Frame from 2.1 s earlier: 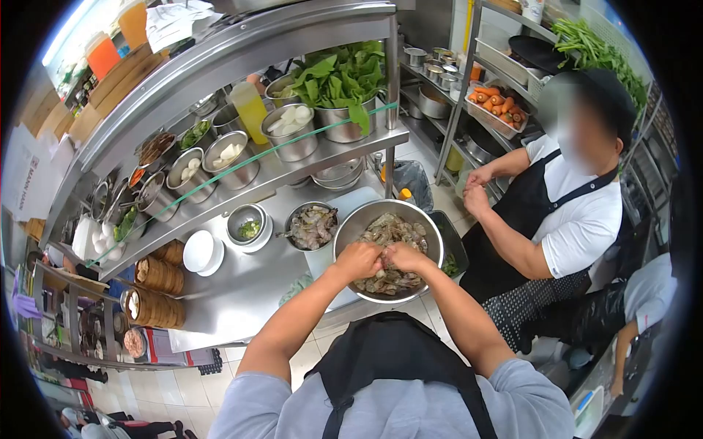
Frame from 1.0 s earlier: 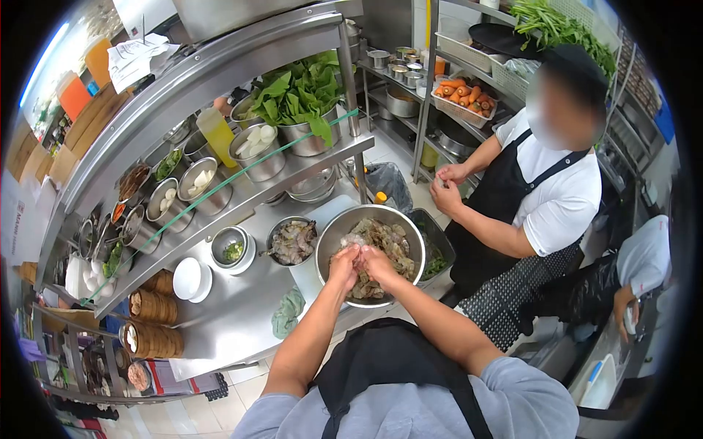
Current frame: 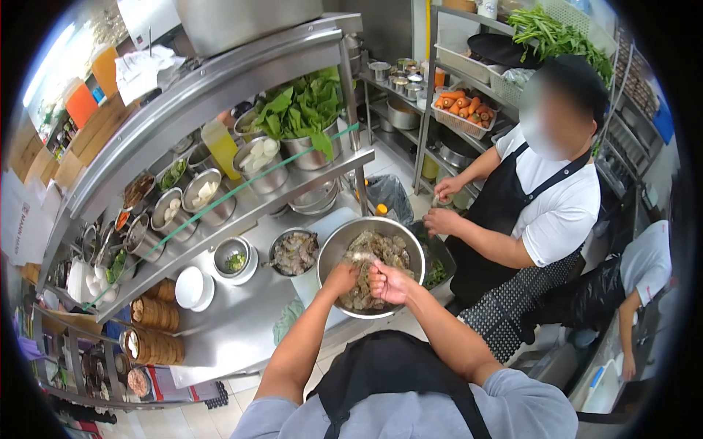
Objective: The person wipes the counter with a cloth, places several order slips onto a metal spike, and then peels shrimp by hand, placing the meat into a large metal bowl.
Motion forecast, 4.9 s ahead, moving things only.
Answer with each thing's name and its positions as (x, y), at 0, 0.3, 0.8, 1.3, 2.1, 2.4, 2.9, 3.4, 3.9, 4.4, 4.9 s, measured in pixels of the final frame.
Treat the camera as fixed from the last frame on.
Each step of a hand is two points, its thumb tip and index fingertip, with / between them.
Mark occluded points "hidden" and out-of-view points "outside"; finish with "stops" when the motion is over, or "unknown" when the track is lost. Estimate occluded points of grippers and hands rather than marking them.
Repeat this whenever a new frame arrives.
raw shrimp: (361, 258) (367, 272) (358, 280) (360, 276) (358, 287) (287, 249) hidden hidden hidden hidden hidden
left hand: (359, 270)/(357, 269) (360, 270)/(358, 265) (355, 272)/(356, 272) (357, 265)/(357, 263) (355, 283)/(352, 282) (292, 249)/(294, 247) (278, 265)/(278, 256) (352, 285)/(352, 282) (362, 272)/(366, 277) (355, 270)/(351, 265) (368, 269)/(370, 267)
right hand: (375, 257)/(375, 269) (374, 272)/(374, 273) (364, 282)/(364, 277) (364, 278)/(361, 284) (387, 278)/(386, 278) (403, 267)/(400, 266) (397, 280)/(396, 269) (391, 281)/(393, 270) (374, 281)/(374, 265) (361, 255)/(358, 259) (379, 249)/(379, 267)

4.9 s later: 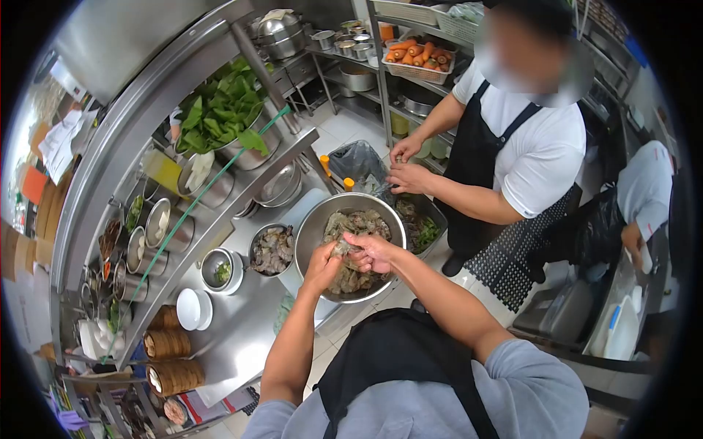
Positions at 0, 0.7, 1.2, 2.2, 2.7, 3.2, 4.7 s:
raw shrimp: (343, 247) (344, 249) (342, 248) (358, 248) (350, 254) (350, 247) (334, 253)
left hand: (340, 255)/(342, 251) (344, 252)/(341, 246) (343, 249)/(339, 246) (318, 209)/(323, 213) (360, 170)/(353, 169) (356, 242)/(356, 231) (336, 251)/(330, 246)
right hand: (346, 231)/(351, 250) (340, 243)/(343, 252) (340, 238)/(338, 248) (345, 228)/(347, 239) (348, 246)/(345, 252) (350, 244)/(352, 253) (338, 238)/(339, 251)

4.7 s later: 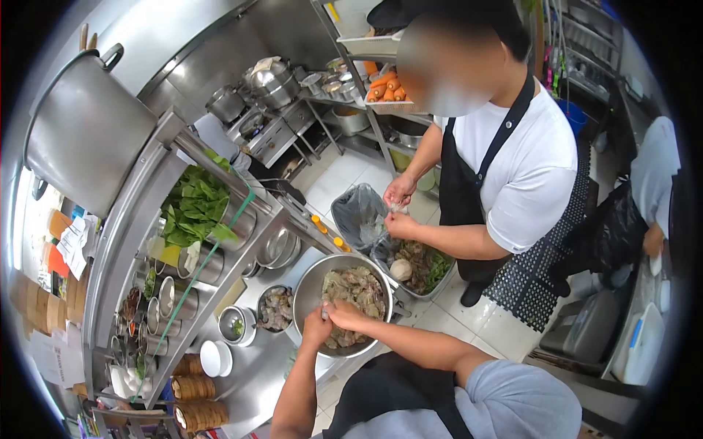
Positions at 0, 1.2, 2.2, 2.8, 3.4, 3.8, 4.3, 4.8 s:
raw shrimp: (326, 313) (327, 309) (336, 315) (329, 324) (331, 323) (330, 326) (305, 321) (263, 313)
left hand: (328, 310)/(323, 306) (330, 308)/(334, 306) (327, 318)/(326, 310) (323, 315)/(327, 315) (328, 323)/(327, 319) (327, 323)/(327, 323) (305, 318)/(302, 318) (268, 312)/(267, 308)
right hand: (326, 301)/(332, 310) (333, 302)/(338, 305) (342, 312)/(346, 310) (333, 326)/(335, 321) (333, 323)/(342, 323) (343, 316)/(347, 313) (359, 313)/(360, 311) (338, 336)/(334, 331)

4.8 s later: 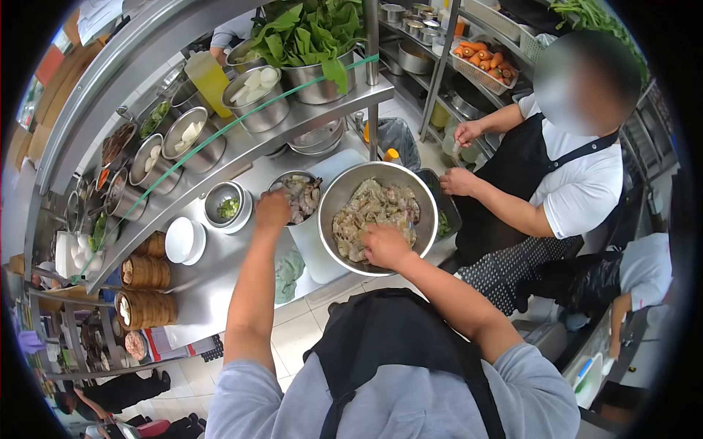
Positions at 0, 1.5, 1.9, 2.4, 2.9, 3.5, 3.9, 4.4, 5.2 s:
raw shrimp: hidden (368, 222) (371, 218) (379, 214) (372, 241) (368, 239) (366, 237) (366, 233) (366, 225)
left hand: (290, 198)/(288, 194) (364, 229)/(366, 221) (359, 222)/(365, 226) (371, 220)/(372, 200) (369, 242)/(367, 235) (367, 238)/(373, 226) (366, 236)/(373, 224) (360, 234)/(364, 222) (362, 226)/(362, 218)
right hand: (370, 249)/(366, 242) (373, 222)/(376, 225) (381, 206)/(375, 216) (388, 204)/(382, 213) (370, 234)/(370, 245) (371, 232)/(369, 242) (368, 233)/(366, 237) (369, 228)/(371, 236) (368, 216)/(371, 221)

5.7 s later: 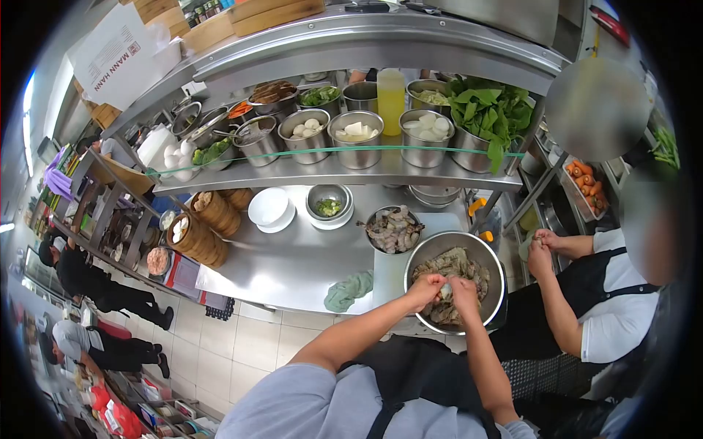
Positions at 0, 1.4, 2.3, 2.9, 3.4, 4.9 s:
left hand: (447, 277)/(449, 280) (458, 282)/(459, 282) (453, 296)/(459, 289) (449, 290)/(449, 289) (443, 290)/(446, 288) (439, 282)/(445, 278)
right hand: (454, 274)/(449, 284) (466, 275)/(454, 283) (454, 291)/(452, 297) (448, 289)/(448, 294) (453, 288)/(452, 295) (465, 292)/(463, 304)

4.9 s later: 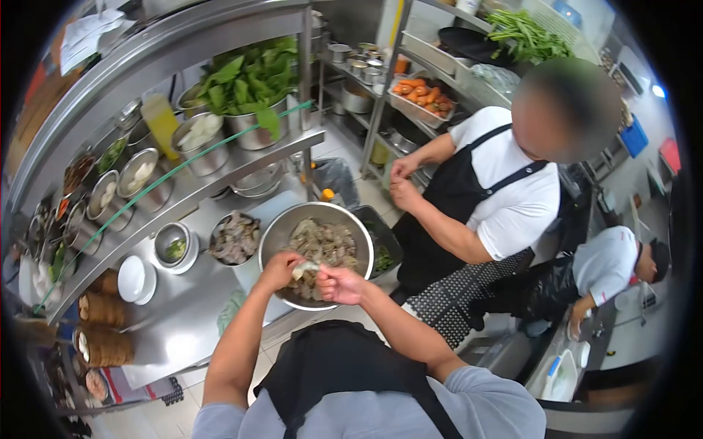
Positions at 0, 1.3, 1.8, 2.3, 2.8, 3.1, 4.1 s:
raw shrimp: (305, 268) (306, 278) (314, 277) (310, 281) (305, 272) (304, 279) (236, 232)
left hand: (299, 264)/(303, 257) (303, 269)/(305, 271) (308, 266)/(311, 269) (306, 277)/(309, 274) (305, 261)/(307, 265) (299, 272)/(299, 276) (248, 241)/(248, 230)
right hand: (322, 263)/(326, 275) (313, 278)/(314, 274) (321, 279)/(323, 274) (318, 284)/(315, 279) (306, 272)/(312, 274) (326, 259)/(328, 255) (339, 242)/(339, 236)

